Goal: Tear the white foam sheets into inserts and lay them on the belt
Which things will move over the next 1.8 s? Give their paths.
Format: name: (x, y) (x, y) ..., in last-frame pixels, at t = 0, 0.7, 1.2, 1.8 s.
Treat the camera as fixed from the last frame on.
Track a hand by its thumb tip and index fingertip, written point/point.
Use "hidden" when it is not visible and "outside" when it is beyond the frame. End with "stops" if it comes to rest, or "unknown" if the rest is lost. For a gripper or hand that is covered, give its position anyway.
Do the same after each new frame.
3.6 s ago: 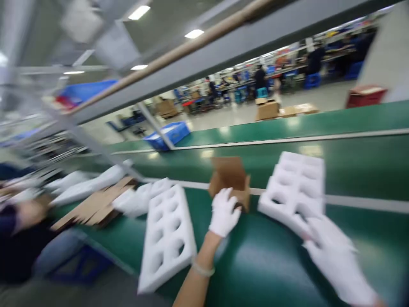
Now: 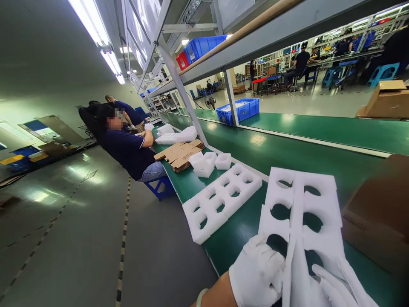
white foam sheet with holes: (302, 230) (270, 234) (372, 291) (306, 245)
white foam strip with holes: hidden hidden (178, 203) (273, 276)
left hand: (279, 280)/(276, 275) (189, 294)/(216, 270) (167, 277)/(163, 258) (275, 271)/(291, 257)

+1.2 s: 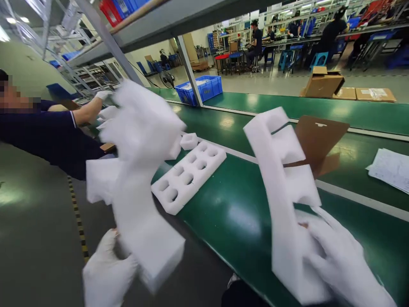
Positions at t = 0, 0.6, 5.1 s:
white foam sheet with holes: (286, 200) (255, 189) (284, 230)
white foam strip with holes: (141, 179) (236, 214) hidden
left hand: (141, 240)/(133, 228) (233, 210)/(244, 199) unknown
right hand: (307, 239)/(294, 225) (264, 228)/(275, 217) (301, 231)/(300, 239)

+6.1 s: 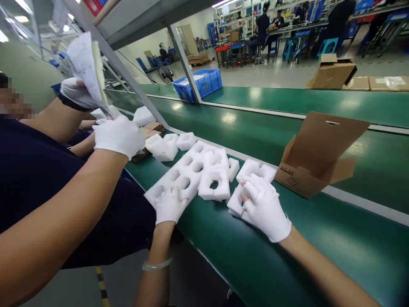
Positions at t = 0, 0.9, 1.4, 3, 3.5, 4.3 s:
white foam sheet with holes: (249, 189) (221, 183) hidden (215, 193) stops
white foam sheet with holes: (179, 179) (125, 223) (139, 181) outside (327, 248) (333, 254)
white foam strip with holes: hidden hidden hidden (243, 272) (281, 253) (226, 295)
left hand: (186, 197)/(177, 191) (95, 283)/(88, 268) (156, 273)/(161, 261) (238, 297)/(233, 276) (309, 267)/(318, 268) (235, 306)/outside
right hand: (246, 193)/(239, 183) (234, 176)/(239, 169) (249, 254)/(251, 197) outside outside (320, 242)/(321, 243)

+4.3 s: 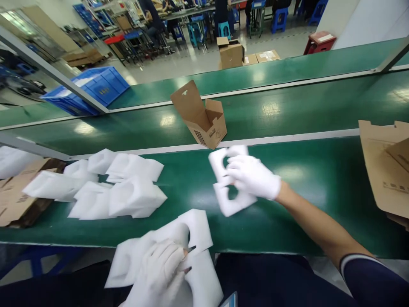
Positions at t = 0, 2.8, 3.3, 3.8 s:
white foam sheet with holes: (231, 179) (184, 281) (222, 221) (238, 196)
right hand: (232, 178)/(234, 178) (175, 282)/(179, 277) unknown

